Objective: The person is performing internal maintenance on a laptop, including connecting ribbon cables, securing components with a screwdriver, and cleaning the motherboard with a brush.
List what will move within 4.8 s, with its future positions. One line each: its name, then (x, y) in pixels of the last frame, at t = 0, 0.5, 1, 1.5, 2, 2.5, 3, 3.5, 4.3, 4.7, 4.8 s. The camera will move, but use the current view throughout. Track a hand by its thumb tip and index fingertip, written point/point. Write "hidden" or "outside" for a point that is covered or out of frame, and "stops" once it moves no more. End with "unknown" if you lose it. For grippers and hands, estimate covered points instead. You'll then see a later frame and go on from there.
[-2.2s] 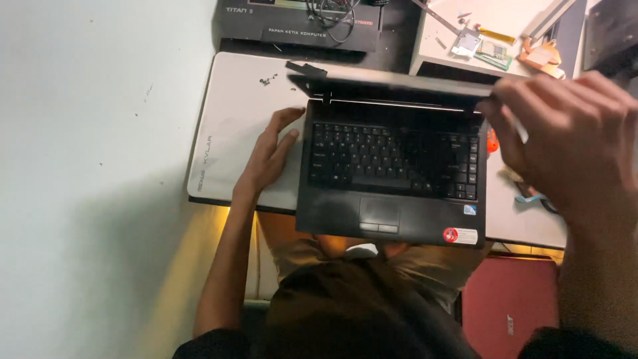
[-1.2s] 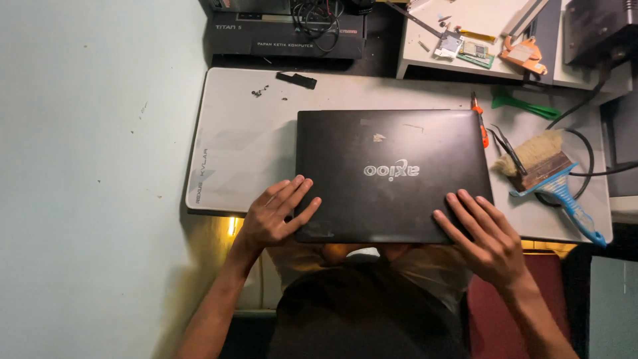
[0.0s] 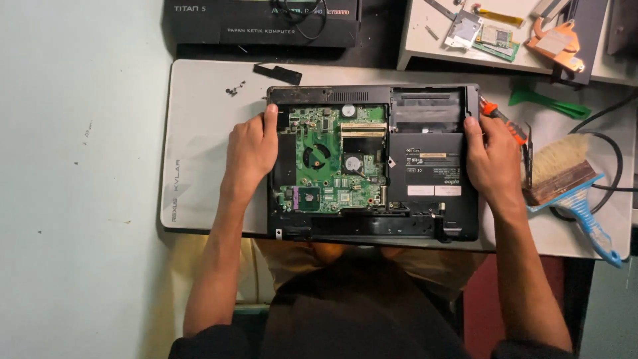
blue-handled paintbrush: (568, 189) (568, 189) (568, 189) (568, 189) (573, 212) (543, 172) (525, 161) (512, 140) (506, 138) (469, 67) (431, 44)
small silver heatsink: (464, 30) (464, 30) (464, 30) (464, 30) (464, 30) (464, 30) (464, 30) (464, 30) (482, 37) (376, 39) (348, 35)
left hand: (270, 105)/(272, 144) (285, 144)/(272, 143) (309, 210)/(276, 169) (332, 221)/(322, 178) (361, 234)/(352, 184) (341, 220)/(321, 216) (419, 120)/(420, 103) (466, 71)/(505, 15) (484, 67)/(502, 17) (370, 26)/(397, 16) (346, 19)/(372, 7)
right hand: (468, 121)/(472, 138) (472, 135)/(486, 139) (535, 122)/(553, 111) (575, 201)/(612, 187) (585, 248)/(613, 202) (573, 175)/(599, 158) (499, 160)/(518, 115) (507, 149)/(495, 111) (509, 144)/(490, 105) (445, 73)/(460, 26) (405, 48)/outside

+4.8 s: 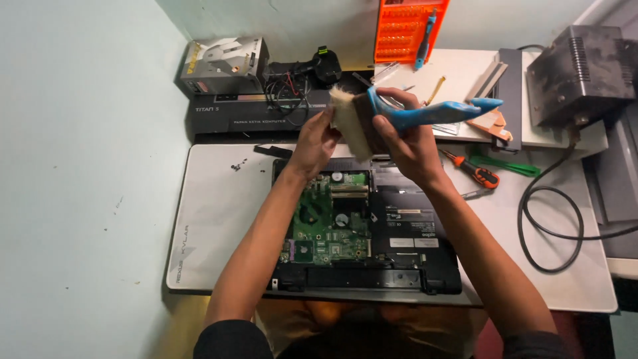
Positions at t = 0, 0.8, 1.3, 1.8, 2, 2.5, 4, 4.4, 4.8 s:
blue-handled paintbrush: (394, 119) (358, 114) (362, 116) (366, 108) (362, 113) (360, 111) (368, 118) stops
left hand: (331, 106)/(349, 98) (317, 109)/(321, 92) (316, 109)/(320, 93) (315, 112)/(320, 93) (316, 115)/(320, 97) (320, 119)/(319, 97) (325, 122)/(323, 101) (319, 115)/(321, 96) (322, 116)/(320, 95)
right hand: (372, 121)/(376, 90) (352, 111)/(354, 89) (347, 112)/(350, 90) (356, 109)/(358, 90) (351, 111)/(353, 88) (352, 110)/(357, 81) (364, 120)/(367, 92) stops

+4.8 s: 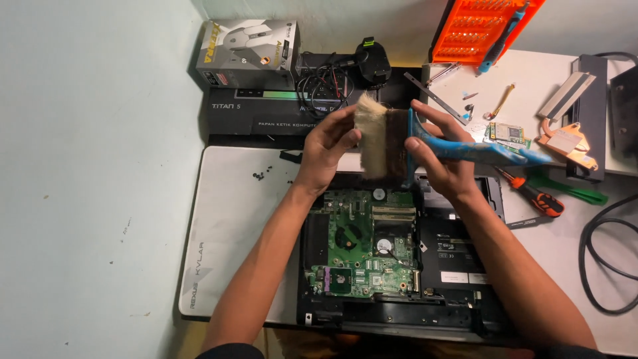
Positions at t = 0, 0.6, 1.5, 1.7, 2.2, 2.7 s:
blue-handled paintbrush: (425, 148) (436, 154) (438, 145) (431, 146) (426, 154) (444, 149)
left hand: (360, 133)/(356, 106) (372, 143)/(366, 112) (371, 137)/(371, 109) (368, 137)/(367, 111) (361, 127)/(362, 104) (376, 150)/(376, 122)
right hand: (409, 142)/(414, 106) (425, 144)/(428, 110) (417, 141)/(426, 105) (414, 138)/(417, 105) (408, 143)/(406, 116) (435, 143)/(439, 108)

